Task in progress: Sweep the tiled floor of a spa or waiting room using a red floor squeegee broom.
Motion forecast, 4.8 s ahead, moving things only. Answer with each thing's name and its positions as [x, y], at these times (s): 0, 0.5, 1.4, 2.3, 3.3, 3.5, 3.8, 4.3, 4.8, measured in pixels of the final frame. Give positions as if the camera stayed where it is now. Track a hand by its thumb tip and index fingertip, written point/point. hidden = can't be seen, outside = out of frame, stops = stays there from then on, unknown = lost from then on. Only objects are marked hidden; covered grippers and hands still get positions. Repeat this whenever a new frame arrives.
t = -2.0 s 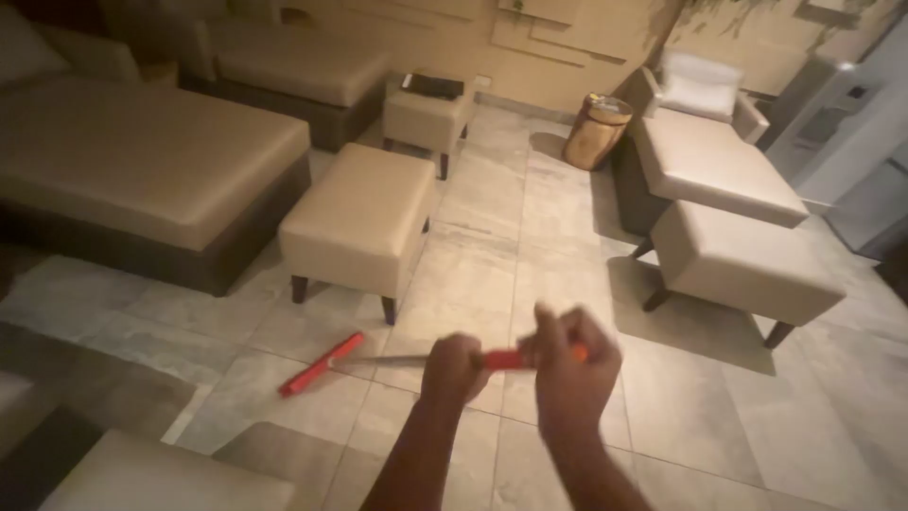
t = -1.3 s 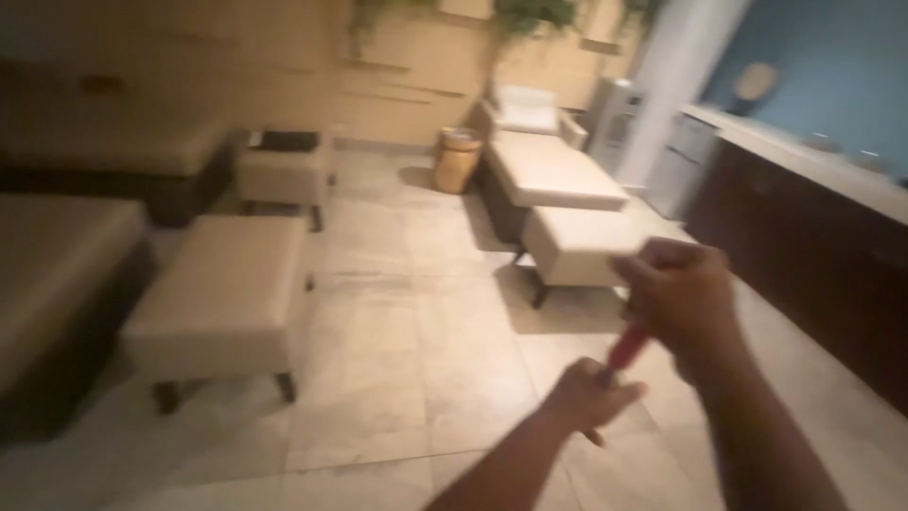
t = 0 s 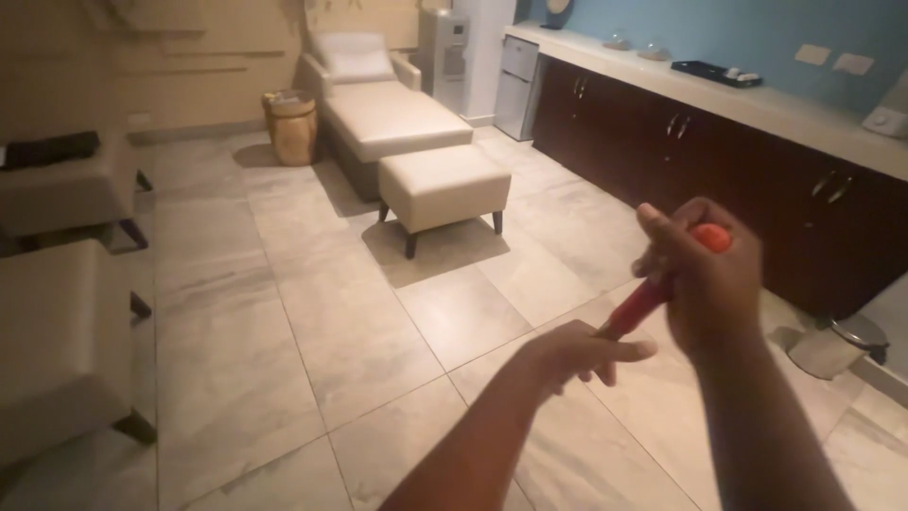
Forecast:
red long-handled broom: [624, 318] [503, 387] [799, 348] [615, 371] [654, 352] [711, 354] outside [852, 335] [791, 332]
left hand: [648, 351]/[610, 374] [572, 333]/[554, 345] [807, 367]/[766, 376] [668, 358]/[666, 361] [713, 371]/[692, 365] [779, 365]/[762, 369] outside [897, 340]/[870, 337] [838, 340]/[825, 346]
right hand: [649, 220]/[671, 246] [704, 214]/[700, 236] [882, 241]/[877, 254] [785, 267]/[772, 265] [821, 293]/[831, 308] [905, 291]/[892, 283] outside outside outside

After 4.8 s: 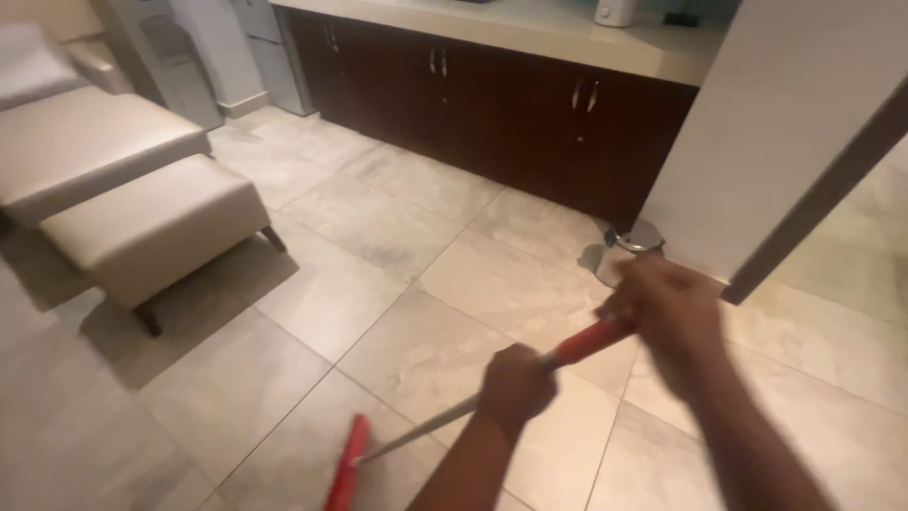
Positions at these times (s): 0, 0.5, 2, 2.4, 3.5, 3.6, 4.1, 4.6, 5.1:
red long-handled broom: [468, 406] [715, 292] [674, 387] [592, 448] [525, 301] [508, 300] [615, 260] [571, 192] [590, 228]
left hand: [548, 364]/[538, 375] [741, 320]/[712, 335] [722, 370]/[698, 366] [644, 415]/[621, 415] [575, 310]/[563, 307] [554, 307]/[545, 306] [743, 223]/[720, 244] [706, 161]/[675, 185] [655, 234]/[655, 241]
right hand: [624, 267]/[623, 295] [852, 131]/[847, 180] outside [769, 319]/[752, 334] [659, 240]/[660, 268] [623, 248]/[625, 274] [808, 85]/[806, 112] outside/[798, 30] [758, 139]/[745, 161]

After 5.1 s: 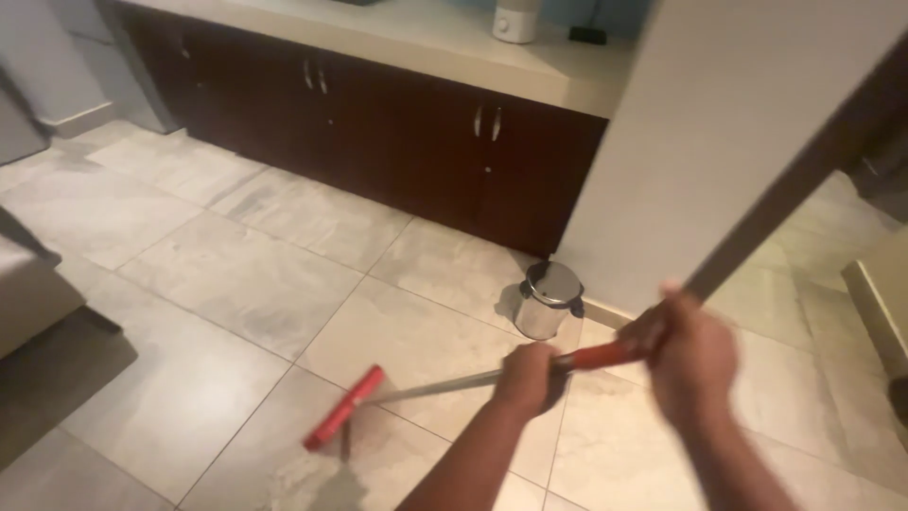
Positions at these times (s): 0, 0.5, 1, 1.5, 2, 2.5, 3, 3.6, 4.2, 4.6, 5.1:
red long-handled broom: [475, 380] [602, 458] [571, 499] outside outside outside outside outside outside outside outside
left hand: [561, 366]/[562, 374] [755, 391]/[735, 404] [623, 480]/[606, 469] outside [678, 494]/[659, 487] [851, 457]/[802, 480] [729, 454]/[682, 457] [405, 501]/[394, 510] outside/[611, 477] [341, 504]/[329, 510] [519, 479]/[508, 493]
right hand: [672, 290]/[657, 326] outside [767, 429]/[748, 454] outside [839, 458]/[844, 495] outside outside [441, 451]/[462, 479] [865, 379]/outside [392, 483]/outside [575, 342]/[565, 345]

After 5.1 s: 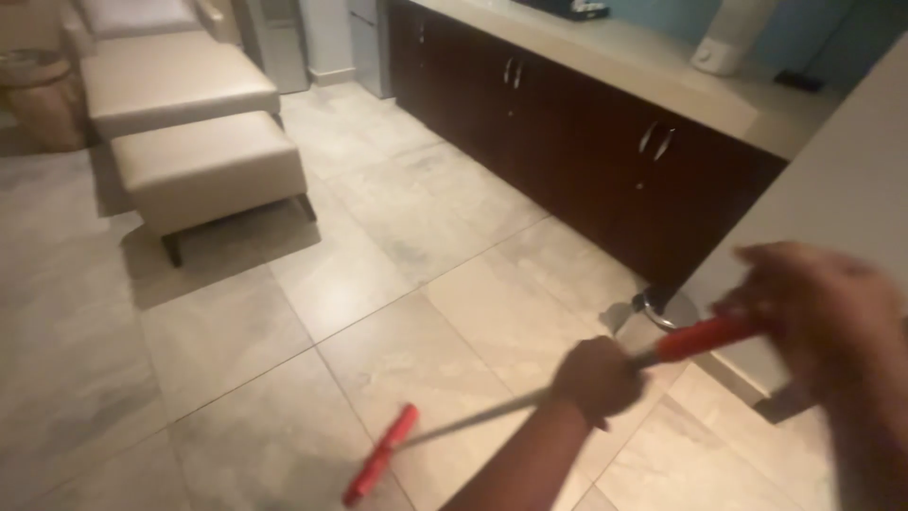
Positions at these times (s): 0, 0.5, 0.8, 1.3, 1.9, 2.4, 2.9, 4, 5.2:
red long-handled broom: [532, 399] [611, 387] [551, 344] [750, 415] [671, 315] [641, 307] outside outside [845, 435]
left hand: [646, 373]/[630, 386] [800, 349]/[766, 368] [608, 362]/[598, 354] [888, 401]/[841, 418] [717, 317]/[715, 319] [707, 319]/[699, 321] outside/[901, 309] outside outside
right hand: [753, 256]/[743, 257] outside [706, 330]/[705, 353] outside outside [818, 251]/[814, 274] outside outside outside

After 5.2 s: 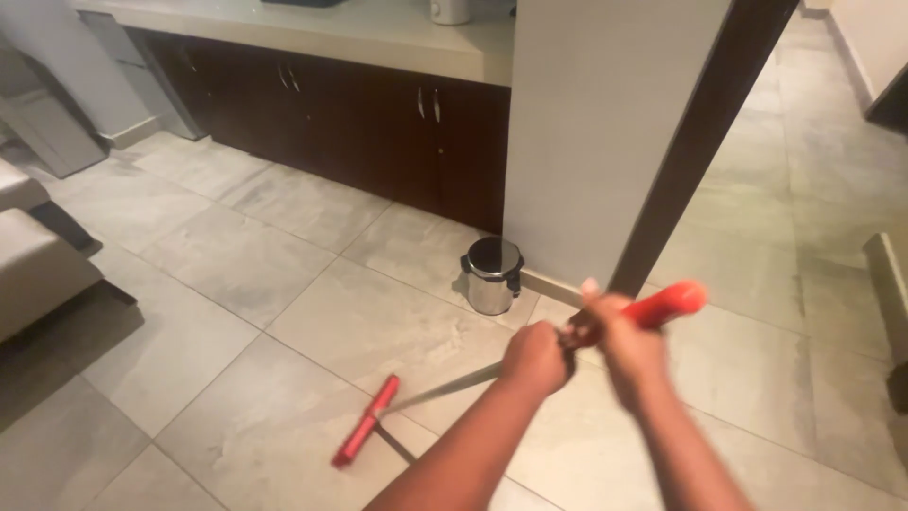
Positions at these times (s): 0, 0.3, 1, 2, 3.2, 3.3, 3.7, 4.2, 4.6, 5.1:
red long-handled broom: [485, 373] [756, 228] [241, 441] outside outside outside outside [707, 314] [140, 438] [79, 441]
left hand: [567, 344]/[558, 349] [702, 310]/[675, 313] [353, 412]/[337, 399] [558, 340]/[593, 348] outside outside outside [713, 382]/[664, 372] [258, 357]/[249, 376] [221, 361]/[216, 375]
right hand: [588, 290]/[585, 319] [683, 212]/[699, 253] [370, 334]/[366, 346] [536, 276]/[534, 315] unknown

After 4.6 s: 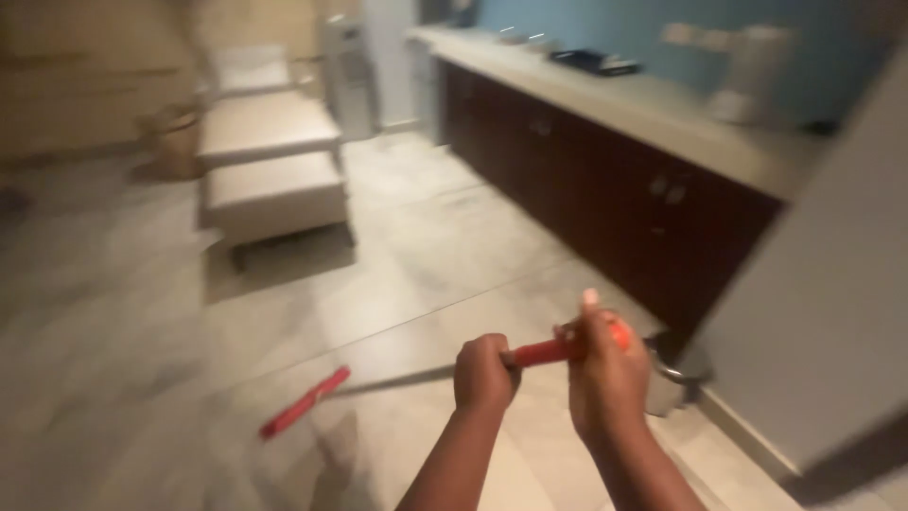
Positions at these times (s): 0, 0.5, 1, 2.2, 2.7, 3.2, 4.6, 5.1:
red long-handled broom: [443, 375] [383, 350] [357, 331] [390, 275] [305, 423] [297, 312] outside outside
left hand: [518, 356]/[508, 368] [475, 341]/[462, 349] [478, 273]/[466, 281] [424, 284]/[414, 273] [375, 344]/[365, 354] [339, 295]/[332, 314] outside outside
right hand: [601, 302]/[587, 328] [488, 254]/[479, 282] unknown

